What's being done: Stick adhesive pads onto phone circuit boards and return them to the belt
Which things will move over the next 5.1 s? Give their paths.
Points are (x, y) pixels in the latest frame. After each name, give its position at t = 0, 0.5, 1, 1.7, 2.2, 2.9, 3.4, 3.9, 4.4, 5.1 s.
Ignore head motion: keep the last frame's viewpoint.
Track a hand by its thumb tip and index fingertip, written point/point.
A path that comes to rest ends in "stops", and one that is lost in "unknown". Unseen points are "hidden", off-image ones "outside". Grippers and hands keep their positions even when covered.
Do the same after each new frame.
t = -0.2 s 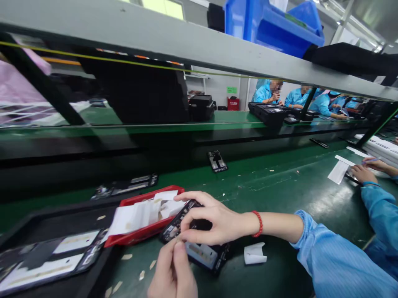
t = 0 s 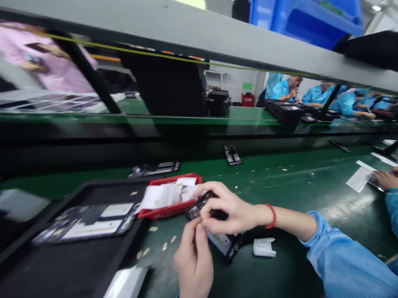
black phone chassis with circuit board: (215, 229) (224, 233) (209, 241) (196, 239) (193, 239) (193, 238) (215, 223) (216, 226) (231, 225) (229, 224)
curled white adhesive pad sheet: (264, 248) (264, 248) (264, 248) (264, 248) (264, 248) (264, 248) (264, 248) (264, 245) (247, 215) (239, 240)
left hand: (200, 223)/(204, 222) (208, 218)/(196, 204) (195, 225)/(186, 213) (191, 236)/(169, 226) (188, 237)/(166, 232) (190, 232)/(171, 230) (216, 217)/(193, 198) (210, 218)/(214, 212) (247, 229)/(237, 216) (236, 232)/(240, 230)
right hand: (203, 227)/(211, 225) (176, 184)/(184, 182) (199, 189)/(199, 192) (202, 229)/(203, 234) (197, 231)/(198, 238) (198, 231)/(202, 229) (220, 196)/(219, 189) (263, 247)/(260, 245) (246, 212)/(252, 213) (239, 226)/(238, 229)

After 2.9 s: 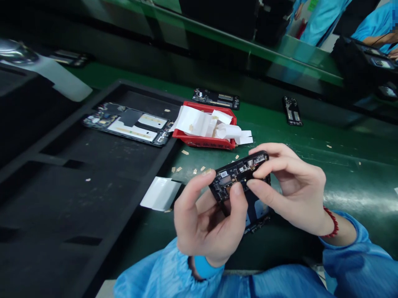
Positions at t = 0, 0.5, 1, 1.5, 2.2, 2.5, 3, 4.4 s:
black phone chassis with circuit board: (245, 192) (260, 179) (249, 179) (264, 185) (267, 184) (272, 185) stops
curled white adhesive pad sheet: (285, 212) (285, 212) (285, 210) (287, 181) (280, 206) (284, 209) (281, 209) (280, 208)
left hand: (236, 180)/(218, 172) (261, 173)/(244, 140) (246, 168)/(252, 164) (282, 195)/(272, 177) (272, 194)/(277, 193) (276, 196)/(283, 196) (274, 195)/(280, 196) (272, 193)/(282, 197)
right hand: (245, 182)/(254, 184) (271, 151)/(273, 141) (283, 210)/(280, 207) (285, 178)/(291, 181) (284, 193)/(282, 195) (291, 197)/(290, 202) (291, 193)/(287, 197) (297, 195)/(286, 197)

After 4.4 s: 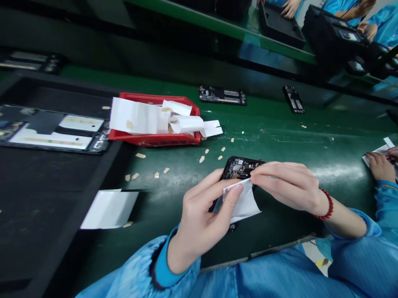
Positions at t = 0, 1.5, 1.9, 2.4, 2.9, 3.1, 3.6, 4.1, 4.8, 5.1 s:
black phone chassis with circuit board: (238, 175) (238, 179) (239, 178) (233, 182) (230, 184) (221, 194) (217, 186) (217, 187) (206, 172) (196, 169)
curled white adhesive pad sheet: (242, 201) (241, 207) (240, 205) (237, 195) (237, 193) (233, 181) (221, 201) (222, 251) stops
left hand: (236, 186)/(247, 188) (240, 190)/(249, 188) (237, 188)/(246, 186) (235, 179)/(242, 184) (236, 179)/(241, 184) (231, 175)/(231, 167) (208, 167)/(215, 146) (209, 169)/(204, 138) (169, 147)/(207, 151) (180, 155)/(220, 158)
right hand: (261, 184)/(250, 187) (253, 178)/(249, 184) (254, 180)/(250, 185) (256, 174)/(255, 179) (253, 181)/(250, 187) (259, 171)/(259, 178) (211, 139)/(212, 149) (195, 143)/(202, 153) (207, 153)/(217, 165) (214, 163)/(222, 177)

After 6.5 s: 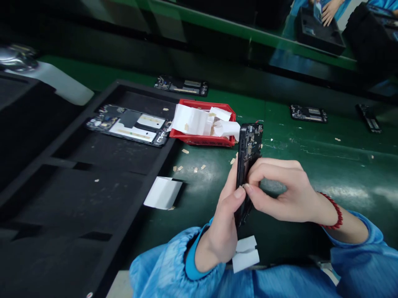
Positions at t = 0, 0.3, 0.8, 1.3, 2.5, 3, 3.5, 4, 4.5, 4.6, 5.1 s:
black phone chassis with circuit board: (248, 171) (243, 172) (239, 176) (233, 174) (218, 165) (314, 97) (324, 104) stops
black phone chassis with circuit board: (308, 114) (308, 114) (308, 114) (308, 114) (308, 114) (308, 114) outside (268, 162) (246, 165) (244, 165) (247, 168)
left hand: (242, 179)/(256, 149) (235, 179)/(248, 151) (233, 185)/(246, 156) (221, 186)/(240, 161) (215, 172)/(216, 168) unknown
right hand: (246, 186)/(259, 200) (251, 194)/(256, 205) (245, 190)/(242, 196) (249, 193)/(239, 195) (241, 199)/(245, 150) (302, 95)/(303, 92) (350, 93)/(352, 82) (264, 182)/(272, 146) (240, 165)/(241, 170) (241, 172)/(234, 176) (238, 163)/(240, 169)

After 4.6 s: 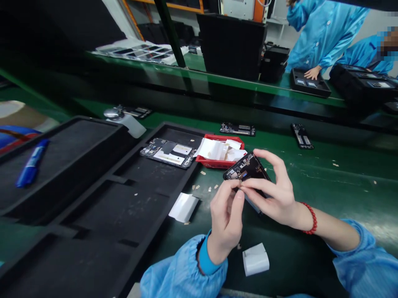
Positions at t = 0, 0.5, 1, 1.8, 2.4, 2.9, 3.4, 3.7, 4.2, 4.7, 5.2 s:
black phone chassis with circuit board: (250, 180) (251, 183) (263, 201) (253, 202) (247, 201) (245, 196) (241, 192) (242, 191) (239, 179) (308, 135) (314, 141)
black phone chassis with circuit board: (238, 129) (238, 129) (238, 129) (238, 129) (238, 129) (238, 129) (238, 129) (238, 129) (238, 129) (238, 129) (266, 141)
left hand: (239, 188)/(245, 188) (241, 188)/(249, 186) (250, 186)/(246, 169) (239, 184)/(232, 171) (236, 189)/(227, 172) (239, 189)/(224, 171) (236, 186)/(226, 173) (238, 187)/(226, 171) (228, 179)/(209, 165) (233, 180)/(231, 165) (245, 179)/(233, 162)
right hand: (248, 185)/(243, 187) (246, 178)/(247, 182) (228, 143)/(231, 149) (252, 184)/(255, 188) (246, 185)/(248, 193) (245, 186)/(247, 192) (246, 187)/(244, 192) (247, 186)/(248, 191) (245, 202)/(245, 170) (294, 126)/(297, 120) (267, 163)/(273, 139)

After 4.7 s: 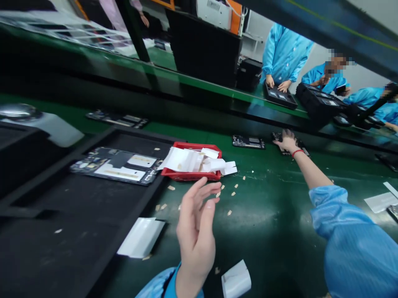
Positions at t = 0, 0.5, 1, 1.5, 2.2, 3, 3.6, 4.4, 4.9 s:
black phone chassis with circuit board: (282, 142) (286, 152) stops
black phone chassis with circuit board: (248, 142) (244, 150) (228, 196) (222, 203) (213, 204) (212, 213) (215, 203) (218, 193) (214, 191)
left hand: (210, 196)/(207, 179) (223, 193)/(210, 174) (213, 203)/(217, 205) (211, 207)/(216, 202) (207, 204)/(214, 197) (217, 199)/(212, 183) (217, 202)/(208, 186) (218, 203)/(204, 191) (218, 201)/(203, 187)
right hand: (269, 133)/(271, 128) (246, 171)/(251, 147) (220, 199)/(224, 201) (218, 201)/(217, 199) (219, 210)/(224, 214) (221, 157)/(222, 162) (228, 199)/(230, 206) (226, 198)/(229, 209) (227, 197)/(229, 204)

